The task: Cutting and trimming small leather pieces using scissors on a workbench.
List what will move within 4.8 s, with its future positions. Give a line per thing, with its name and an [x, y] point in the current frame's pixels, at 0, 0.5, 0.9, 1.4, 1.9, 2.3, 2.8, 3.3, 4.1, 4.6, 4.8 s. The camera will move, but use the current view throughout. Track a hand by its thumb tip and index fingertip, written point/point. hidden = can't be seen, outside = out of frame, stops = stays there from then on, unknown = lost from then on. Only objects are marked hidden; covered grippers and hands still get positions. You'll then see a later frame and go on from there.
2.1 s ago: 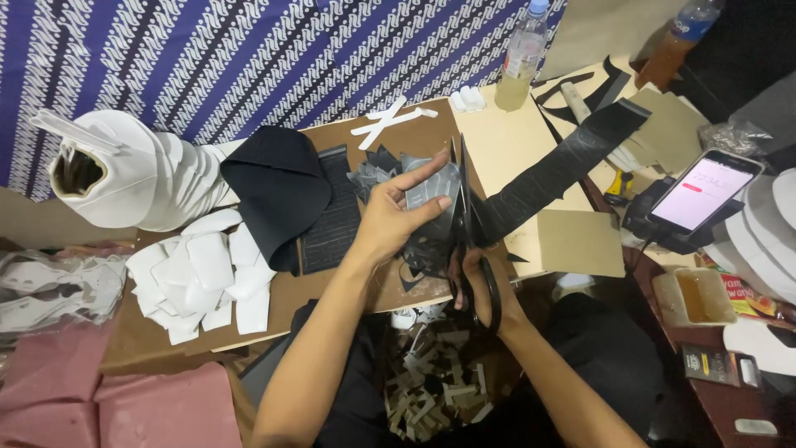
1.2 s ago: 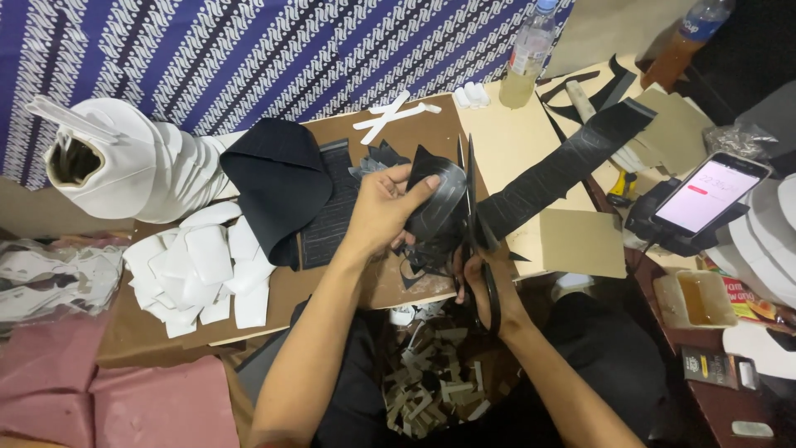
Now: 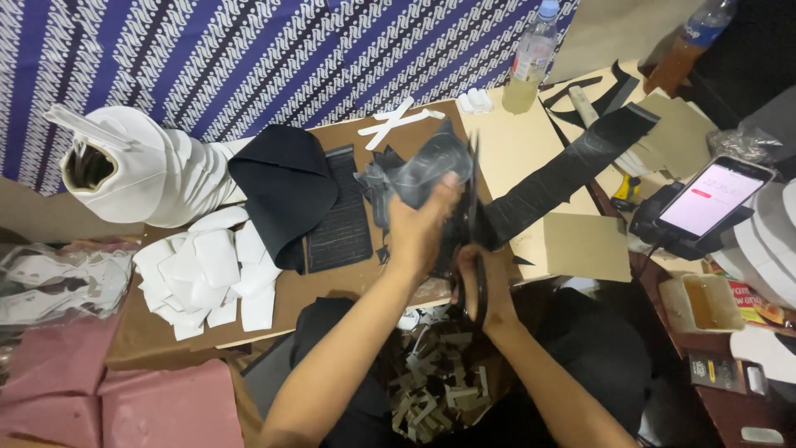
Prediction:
large black scissors: [474, 229] [476, 225] [475, 231] [472, 236] [476, 238] [473, 237] [471, 234] [469, 229] [457, 238] [455, 248] [455, 250]
small dark leather piece: [434, 167] [435, 172] [430, 171] [424, 170] [432, 184] [429, 183] [427, 171] [426, 177] [409, 166] stops
left hand: [455, 169]/[440, 168] [448, 171]/[446, 179] [442, 174]/[440, 178] [433, 176]/[427, 179] [445, 191]/[438, 186] [437, 192]/[432, 188] [446, 185]/[390, 143] [449, 192]/[434, 165] [431, 180]/[420, 146] [426, 182]/[421, 143] [428, 186]/[420, 139]
right hand: [462, 243]/[455, 275] [480, 243]/[451, 260] [480, 251]/[456, 276] [479, 258]/[457, 280] [478, 262]/[458, 280] [477, 256]/[462, 286] [471, 252]/[463, 290] [476, 250]/[455, 277] [466, 258]/[459, 295] [458, 266]/[461, 304] [462, 266]/[460, 305]

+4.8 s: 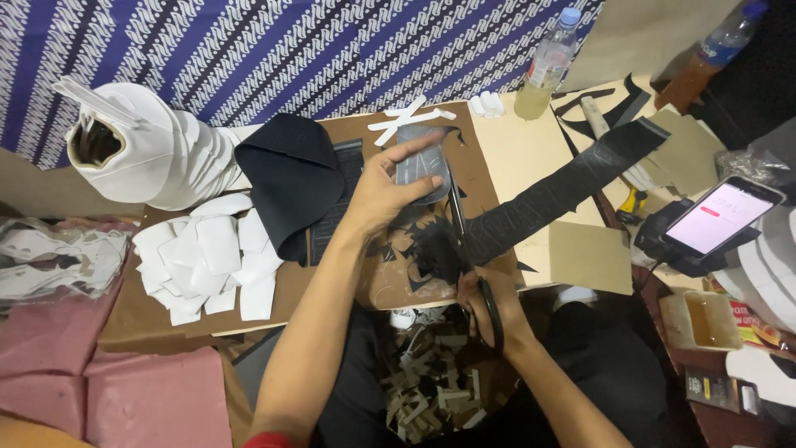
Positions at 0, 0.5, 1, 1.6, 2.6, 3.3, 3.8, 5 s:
large black scissors: [465, 249] [465, 248] [466, 248] [470, 244] [549, 194] [463, 236] stops
small dark leather piece: [423, 163] [427, 171] [429, 174] [438, 186] [462, 201] [433, 148] [438, 154] [448, 159]
left hand: [443, 183]/[438, 135] [451, 198]/[443, 131] [453, 200]/[446, 130] [460, 212]/[454, 140] [459, 195]/[438, 136] [446, 176]/[430, 152] [451, 183]/[439, 158] [457, 192]/[445, 155]
right hand: [472, 266]/[466, 304] [467, 271]/[459, 301] [470, 268]/[462, 306] [464, 264]/[461, 298] [485, 218]/[496, 218] [459, 259]/[448, 273] [463, 246]/[451, 273] [476, 255]/[457, 288]

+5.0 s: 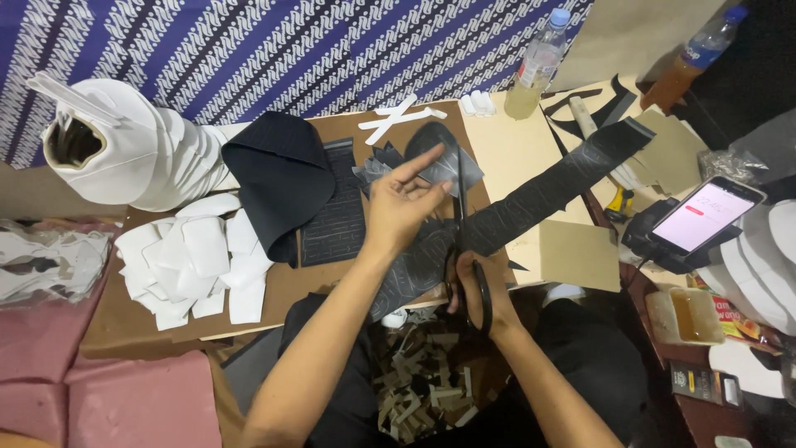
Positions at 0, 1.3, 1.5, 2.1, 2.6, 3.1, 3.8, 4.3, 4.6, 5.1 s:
large black scissors: [461, 231] [462, 230] [476, 228] [473, 231] [471, 236] [469, 238] [514, 216] [524, 213] [531, 217] [563, 195]
small dark leather piece: [442, 157] [444, 163] [454, 181] [467, 195] [460, 199] [453, 199] [397, 191] stops
long black leather strip: [515, 212] [515, 212] [515, 212] [515, 212] [515, 212] [515, 212] [515, 212] [510, 223] [513, 222] [529, 203]
left hand: [451, 191]/[438, 153] [428, 164]/[410, 126] [442, 205]/[437, 172] [458, 177]/[460, 187] [450, 173]/[456, 186] [445, 173]/[452, 190] [394, 198]/[389, 193] [400, 273]/[388, 254] [391, 292]/[390, 261] [469, 175]/[461, 176]
right hand: [471, 254]/[451, 287] [475, 249]/[451, 286] [492, 236]/[460, 281] [484, 248]/[458, 285] [488, 252]/[463, 294] [483, 257]/[467, 296] [516, 219]/[498, 269] [513, 217]/[507, 252] [522, 218]/[512, 250] [560, 206]/[529, 228]

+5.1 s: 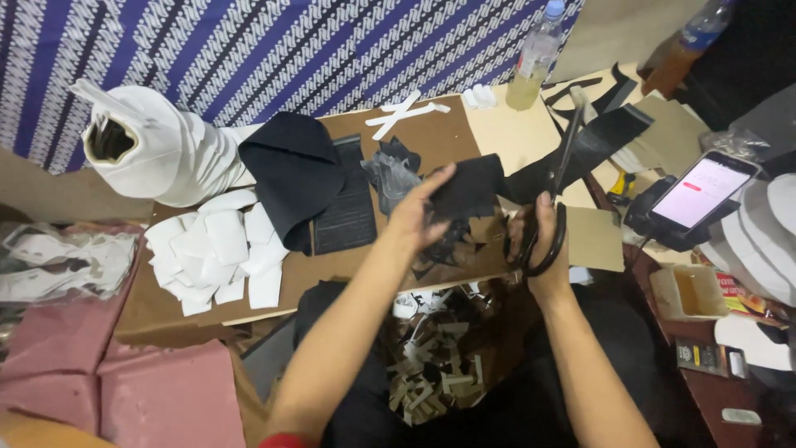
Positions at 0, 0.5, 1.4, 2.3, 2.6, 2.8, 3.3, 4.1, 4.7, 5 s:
large black scissors: [556, 182] [609, 148] [573, 151] [466, 231] [471, 218] [471, 217] [473, 220] [472, 216] [491, 215] [491, 214]
long black leather strip: [516, 184] [541, 166] [503, 160] [455, 178] [454, 178] [451, 176] [453, 178] [453, 179] [475, 191] [478, 191]
left hand: [465, 165]/[460, 167] [528, 197]/[532, 176] [488, 177]/[491, 173] [438, 137]/[433, 153] [451, 150]/[448, 175] [453, 141]/[447, 165] [455, 135]/[451, 160] [452, 152]/[439, 137] [476, 173]/[459, 147] [473, 179]/[458, 156]
right hand: [552, 192]/[524, 215] [550, 176]/[553, 177] [519, 183]/[537, 182] [462, 250]/[456, 281] [472, 233]/[451, 255] [475, 234]/[455, 260] [472, 234]/[463, 265] [463, 232]/[464, 271] [485, 222]/[474, 255] [486, 223]/[475, 264]

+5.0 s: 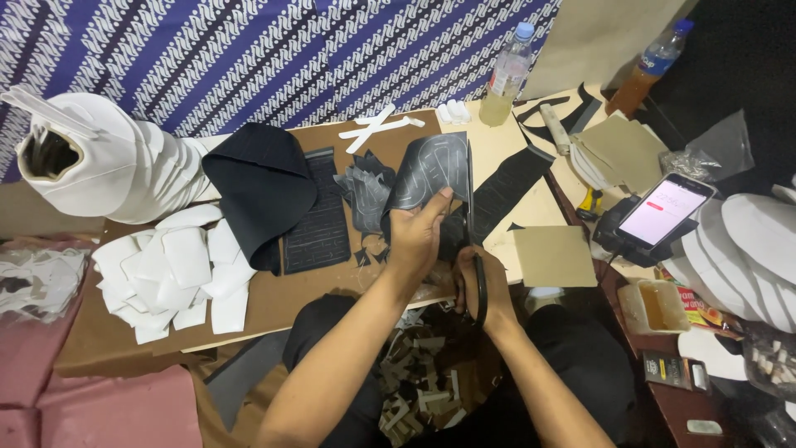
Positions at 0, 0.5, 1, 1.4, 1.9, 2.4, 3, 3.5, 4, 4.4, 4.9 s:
large black scissors: [473, 231] [478, 227] [484, 222] [471, 227] [472, 225] [468, 231] [465, 241] [468, 251] stops
left hand: [454, 196]/[437, 173] [459, 199]/[445, 176] [465, 205]/[453, 189] [460, 183]/[441, 169] [462, 190]/[441, 166] [451, 178]/[431, 162] [439, 179]/[425, 163] [438, 185]/[430, 163] [444, 192]/[435, 169] [453, 208]/[448, 177] [443, 200]/[442, 172]
right hand: [469, 241]/[458, 282] [476, 238]/[459, 270] [492, 232]/[465, 262] [473, 242]/[455, 270] [477, 239]/[456, 271] [474, 246]/[455, 277] [472, 255]/[460, 289] [481, 263]/[467, 302] [475, 275]/[468, 308] [478, 259]/[460, 293] [478, 268]/[465, 305]

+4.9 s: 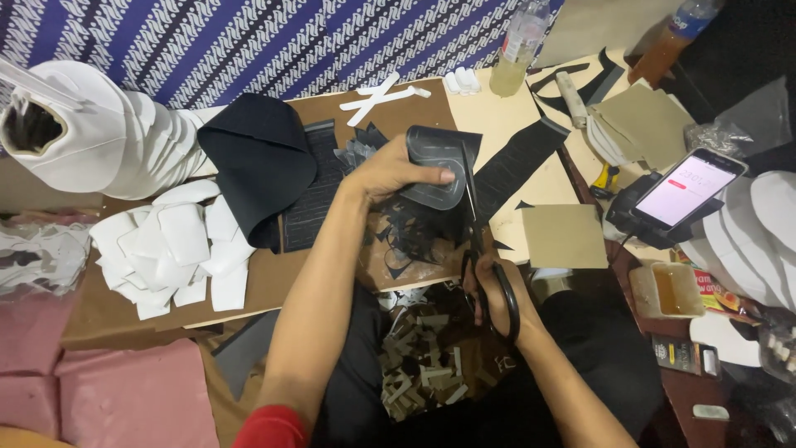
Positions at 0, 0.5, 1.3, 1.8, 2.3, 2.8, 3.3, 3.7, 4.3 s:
left hand: [450, 181]/[451, 151] [464, 160]/[423, 95] [467, 181]/[459, 131] [462, 177]/[458, 124] [473, 176]/[456, 128] [465, 178]/[453, 121] [455, 183]/[450, 122] [453, 189]/[454, 125] [456, 196]/[462, 128]
right hand: [485, 253]/[471, 291] [486, 241]/[463, 283] [492, 238]/[461, 269] [487, 243]/[463, 280] [475, 238]/[453, 271] [480, 241]/[456, 275] [471, 251]/[462, 286] [467, 254]/[462, 291] [463, 248]/[454, 273]

